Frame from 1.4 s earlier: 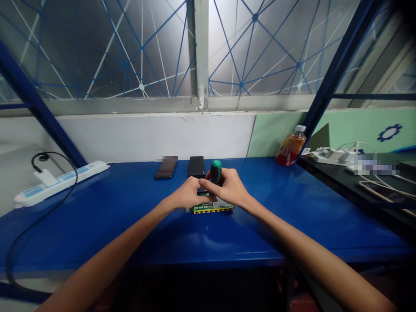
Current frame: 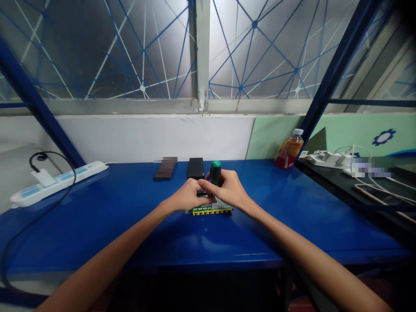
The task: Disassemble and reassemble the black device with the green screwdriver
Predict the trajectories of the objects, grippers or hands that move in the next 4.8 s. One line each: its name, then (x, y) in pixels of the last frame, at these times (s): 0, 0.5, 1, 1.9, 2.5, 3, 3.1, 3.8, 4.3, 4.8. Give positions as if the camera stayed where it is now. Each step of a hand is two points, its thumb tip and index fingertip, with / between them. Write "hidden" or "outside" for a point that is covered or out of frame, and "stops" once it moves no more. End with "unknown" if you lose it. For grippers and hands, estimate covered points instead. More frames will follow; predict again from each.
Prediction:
green and black screwdriver: (215, 174) (217, 175) (214, 174) (216, 173) (229, 167) (225, 168) (223, 169) (219, 168) stops
green circuit board with yellow ports: (213, 205) (213, 206) (212, 206) (212, 206) (211, 204) (211, 204) (211, 204) (223, 204) stops
silver metal base tray: (208, 203) (208, 203) (208, 203) (208, 203) (208, 203) (208, 203) (208, 203) (220, 202) stops
left hand: (215, 199)/(216, 195) (215, 201)/(216, 201) (212, 201)/(215, 202) (206, 203)/(215, 203) (206, 186)/(209, 186) (193, 193)/(194, 196) (195, 193)/(194, 196) (206, 189)/(209, 189) (209, 191)/(213, 190) (210, 190)/(214, 189)
right hand: (202, 181)/(208, 186) (202, 181)/(208, 185) (203, 179)/(211, 187) (205, 177)/(217, 185) (216, 166)/(221, 175) (212, 167)/(220, 177) (210, 167)/(219, 178) (207, 169)/(220, 180) stops

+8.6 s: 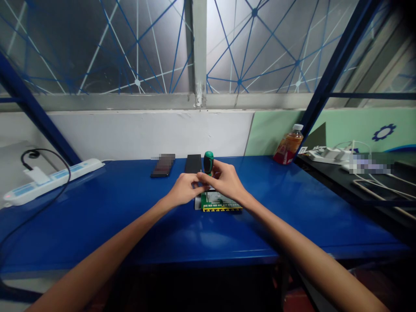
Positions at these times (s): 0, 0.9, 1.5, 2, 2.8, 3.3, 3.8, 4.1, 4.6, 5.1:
green and black screwdriver: (209, 166) (210, 167) (211, 167) (209, 167) (217, 159) (228, 152) (236, 168) (234, 175) (241, 194) (241, 194)
green circuit board with yellow ports: (221, 202) (221, 202) (221, 202) (221, 202) (221, 201) (221, 201) (222, 200) (222, 200) (211, 180) (203, 170)
left hand: (208, 187)/(203, 190) (208, 189)/(205, 191) (207, 189)/(207, 191) (206, 188)/(208, 190) (203, 184)/(207, 183) (204, 184)/(206, 182) (217, 217)/(220, 193) (217, 215)/(217, 194) (207, 190)/(208, 172) (199, 178)/(201, 160)
right hand: (201, 174)/(209, 177) (200, 173)/(209, 179) (200, 173)/(210, 179) (200, 172)/(214, 178) (207, 163)/(215, 171) (217, 154)/(226, 165) (229, 169)/(239, 175) (228, 175)/(238, 178) (227, 159)/(233, 168) (215, 179)/(217, 160)

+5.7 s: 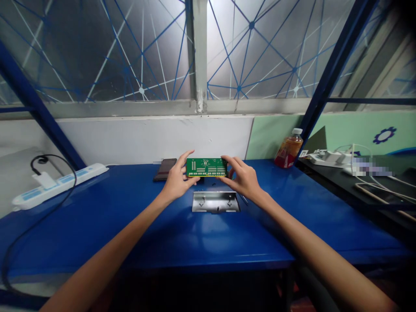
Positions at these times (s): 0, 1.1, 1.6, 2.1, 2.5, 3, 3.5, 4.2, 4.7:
green circuit board with yellow ports: (206, 167) (209, 171) (210, 180) (210, 180) (209, 180) (210, 180) (211, 179) (206, 169) (207, 165)
left hand: (201, 179)/(194, 151) (197, 168)/(194, 185) (200, 169)/(189, 193) (200, 169)/(189, 194) (200, 168)/(188, 190) (199, 168)/(188, 189) (199, 168)/(192, 191) (196, 164)/(198, 168) (199, 172)/(191, 150)
right hand: (219, 176)/(221, 159) (225, 164)/(228, 178) (224, 164)/(230, 181) (224, 163)/(232, 180) (222, 164)/(233, 183) (222, 163)/(231, 183) (224, 162)/(236, 181) (220, 168)/(219, 175) (222, 176)/(222, 159)

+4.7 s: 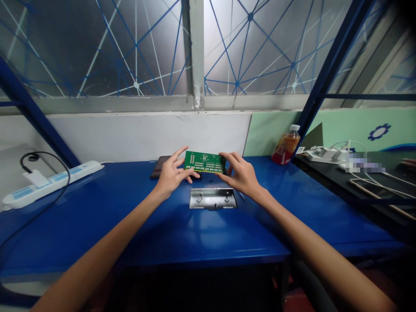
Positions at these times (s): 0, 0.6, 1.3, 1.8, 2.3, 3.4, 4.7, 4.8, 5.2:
green and black screwdriver: (240, 194) (240, 194) (240, 194) (240, 194) (240, 194) (229, 174) (216, 165) stops
green circuit board with yellow ports: (204, 162) (205, 162) (217, 195) (217, 198) stops
left hand: (196, 169)/(188, 146) (198, 172)/(190, 147) (204, 208)/(202, 191) (206, 210)/(205, 191) (205, 213)/(208, 192) (214, 213)/(218, 197) (198, 180)/(200, 187) (197, 180)/(200, 185) (197, 177)/(196, 185)
right hand: (219, 173)/(219, 155) (222, 169)/(220, 152) (232, 205)/(228, 186) (232, 210)/(228, 189) (231, 212)/(227, 188) (225, 175)/(228, 171) (213, 168)/(222, 161) stops

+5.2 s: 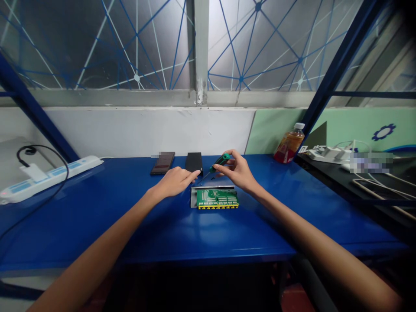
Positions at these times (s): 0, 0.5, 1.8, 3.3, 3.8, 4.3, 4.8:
green and black screwdriver: (218, 163) (222, 159) (224, 156) (231, 152) (227, 159) (222, 168) (221, 171)
left hand: (198, 175)/(198, 182) (200, 182)/(199, 180) (200, 178)/(200, 179) (207, 178)/(207, 173) (212, 179)/(218, 183) (220, 192)/(224, 193) (220, 195)/(222, 193)
right hand: (215, 167)/(223, 159) (222, 159)/(230, 153) (225, 157)/(233, 150) (233, 149)/(239, 143) (225, 160)/(229, 139) (218, 171)/(219, 150) (214, 176)/(219, 152)

